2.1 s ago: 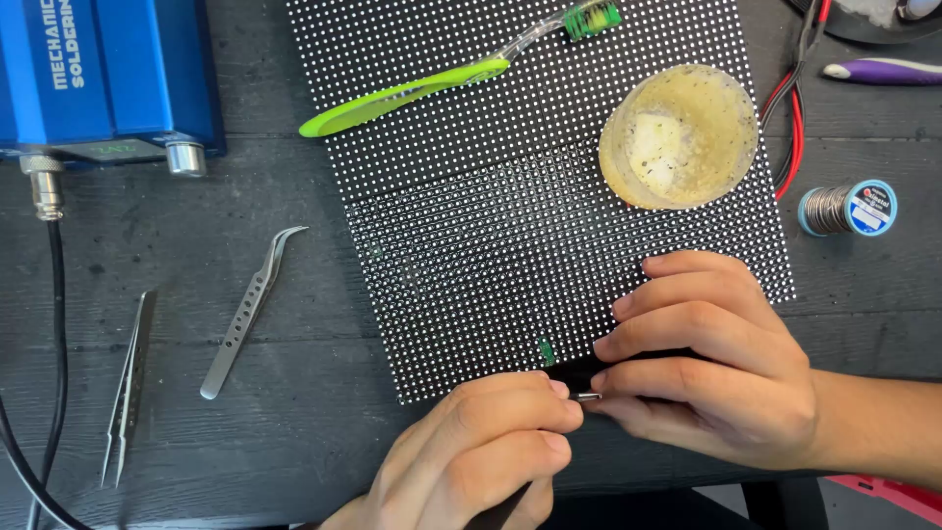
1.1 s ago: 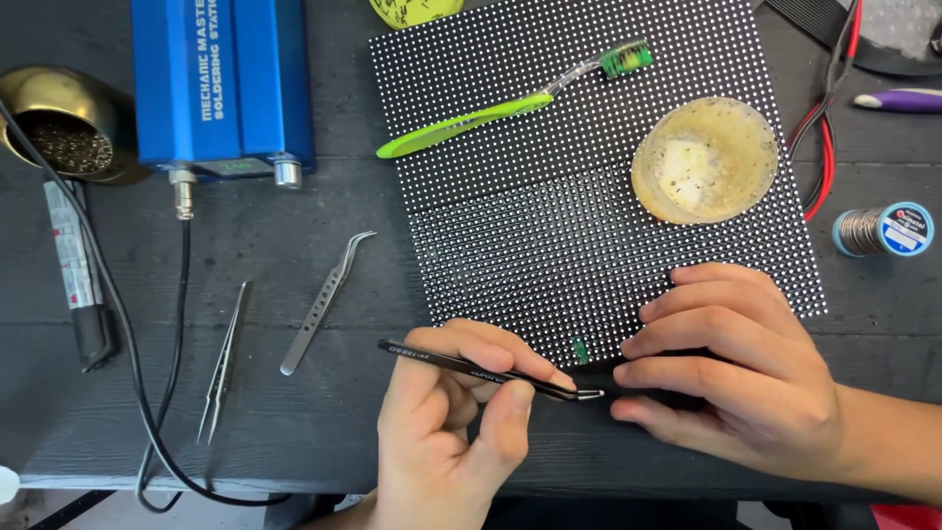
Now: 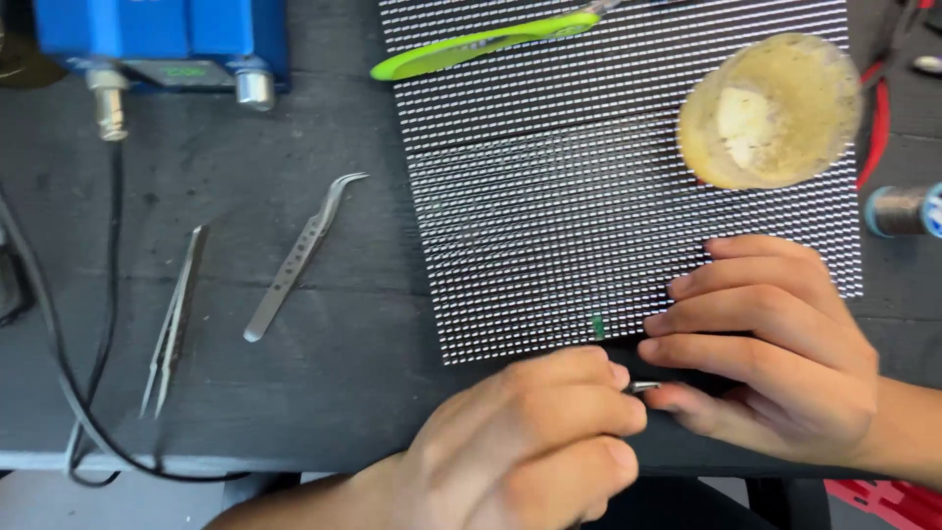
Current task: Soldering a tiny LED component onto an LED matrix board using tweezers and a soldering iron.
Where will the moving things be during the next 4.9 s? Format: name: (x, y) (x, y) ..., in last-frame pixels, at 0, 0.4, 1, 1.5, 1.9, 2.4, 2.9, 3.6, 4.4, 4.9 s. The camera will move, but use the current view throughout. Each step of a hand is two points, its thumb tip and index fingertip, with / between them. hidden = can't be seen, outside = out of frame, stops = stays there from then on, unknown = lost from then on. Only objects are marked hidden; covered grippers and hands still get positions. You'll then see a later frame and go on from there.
black tweezers: (636, 387) (663, 391) (671, 396) (673, 397) (673, 400) outside outside outside outside (351, 463)
left hand: (613, 466)/(617, 446) (648, 450)/(653, 463) (662, 453)/(663, 471) (661, 463)/(661, 473) (653, 461)/(658, 462) outside outside outside outside (352, 495)/(355, 453)
right hand: (654, 399)/(651, 346) (664, 401)/(660, 370) (678, 393)/(668, 379) (682, 396)/(668, 379) (675, 411)/(672, 376) (702, 450)/(695, 415) unknown

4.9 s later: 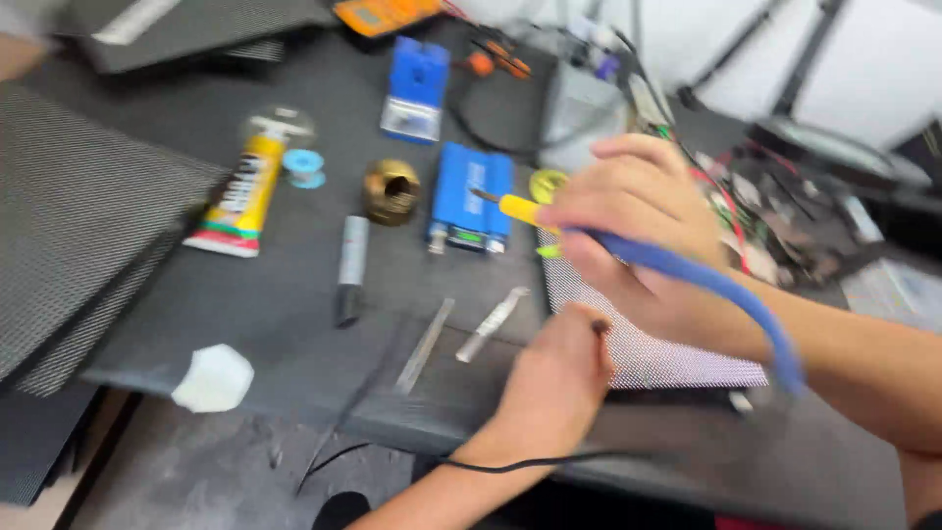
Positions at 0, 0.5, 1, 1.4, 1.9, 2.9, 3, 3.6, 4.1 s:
black tweezers: (601, 327) (653, 335) (668, 338) (674, 333) (672, 340) (669, 330) stops
yellow and blue soldering iron: (589, 231) (845, 356) (730, 425) (713, 475) (698, 516) (690, 508) (687, 518) (691, 481) (690, 487)
left hand: (598, 343)/(601, 324) (667, 330)/(677, 316) (678, 332)/(680, 326) (675, 328)/(674, 323) (668, 332)/(671, 331) stops
right hand: (577, 235)/(544, 223) (899, 406)/(843, 391) (742, 436)/(727, 438) (706, 472)/(707, 480) (702, 514)/(697, 513) (709, 497)/(703, 496) (714, 506)/(710, 503) (700, 472)/(699, 474) (699, 479)/(697, 479)

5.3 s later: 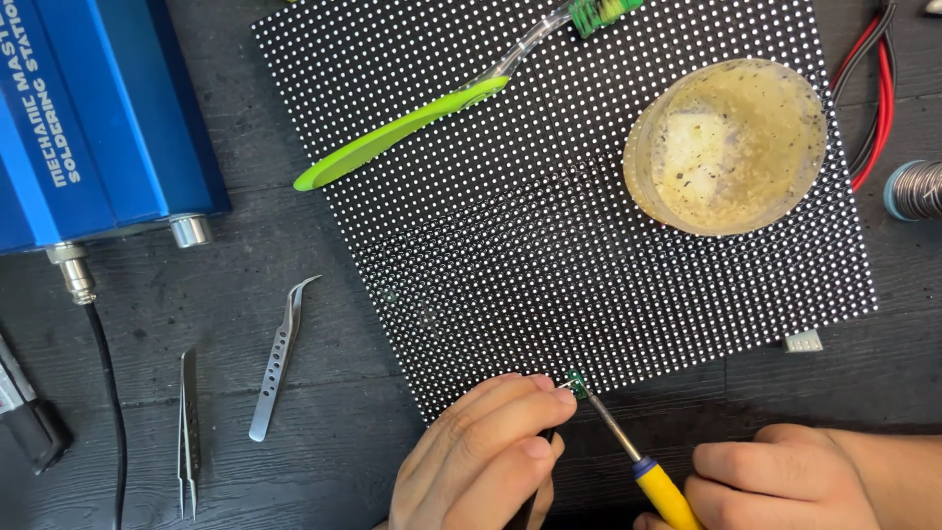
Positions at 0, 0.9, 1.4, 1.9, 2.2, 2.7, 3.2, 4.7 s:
right hand: (721, 459)/(670, 483) (715, 473)/(680, 484) (702, 489)/(699, 482) (695, 476)/(675, 495) (692, 475)/(675, 490) (725, 470)/(688, 474) (724, 469)/(690, 467) (718, 482)/(689, 469)

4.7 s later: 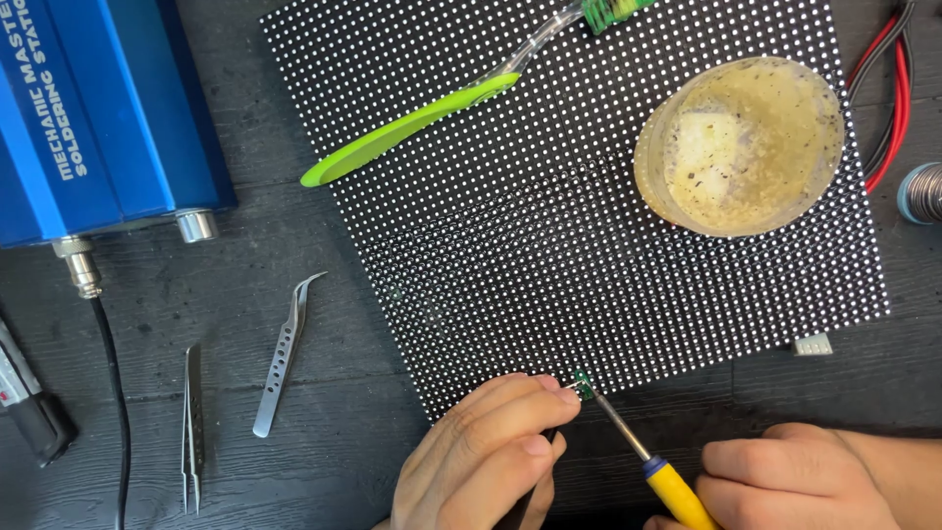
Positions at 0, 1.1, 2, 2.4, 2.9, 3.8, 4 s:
right hand: (721, 484)/(692, 470) (712, 487)/(684, 478) (701, 498)/(683, 493) (713, 493)/(682, 484) (710, 489)/(684, 483) (731, 477)/(699, 462) (734, 513)/(706, 484)

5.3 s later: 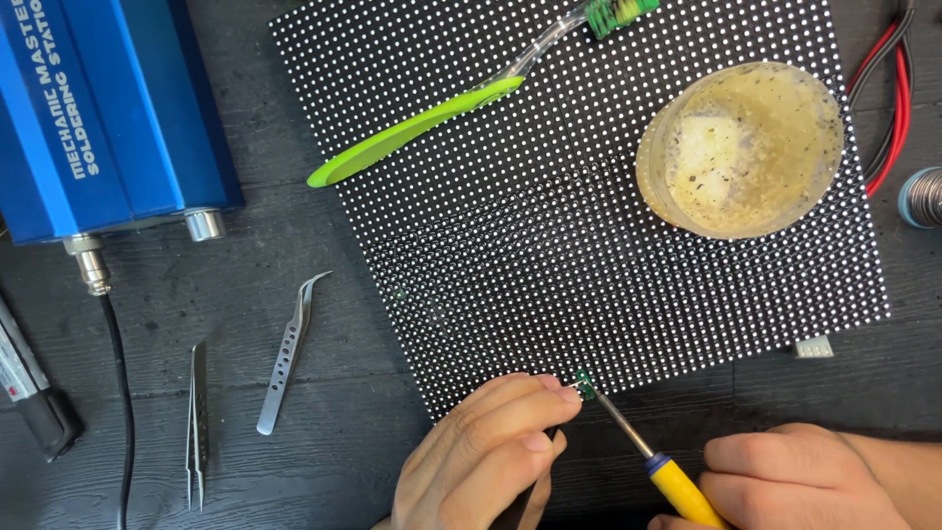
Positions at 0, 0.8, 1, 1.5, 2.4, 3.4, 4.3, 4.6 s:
right hand: (724, 478)/(688, 471) (697, 508)/(687, 492) (704, 492)/(684, 486) (708, 483)/(680, 483) (706, 483)/(681, 484) (694, 485)/(685, 487) (709, 482)/(680, 483) (718, 494)/(681, 488)

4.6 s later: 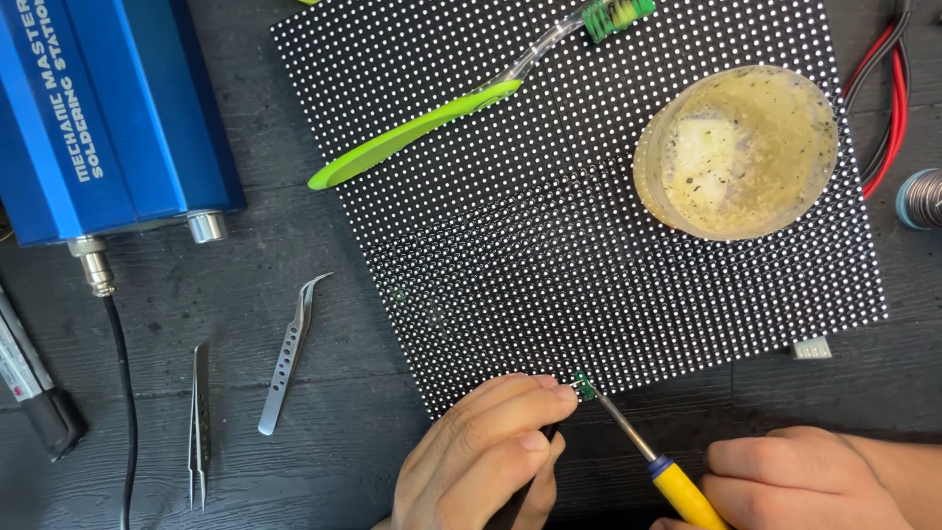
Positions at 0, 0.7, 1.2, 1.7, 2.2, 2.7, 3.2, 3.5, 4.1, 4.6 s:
right hand: (719, 493)/(682, 487) (733, 492)/(697, 468) (732, 500)/(699, 474) (711, 487)/(682, 485) (710, 489)/(682, 484) (713, 503)/(691, 485) (710, 511)/(687, 487) (702, 496)/(680, 490) (689, 517)/(681, 500) (677, 515)/(678, 508)

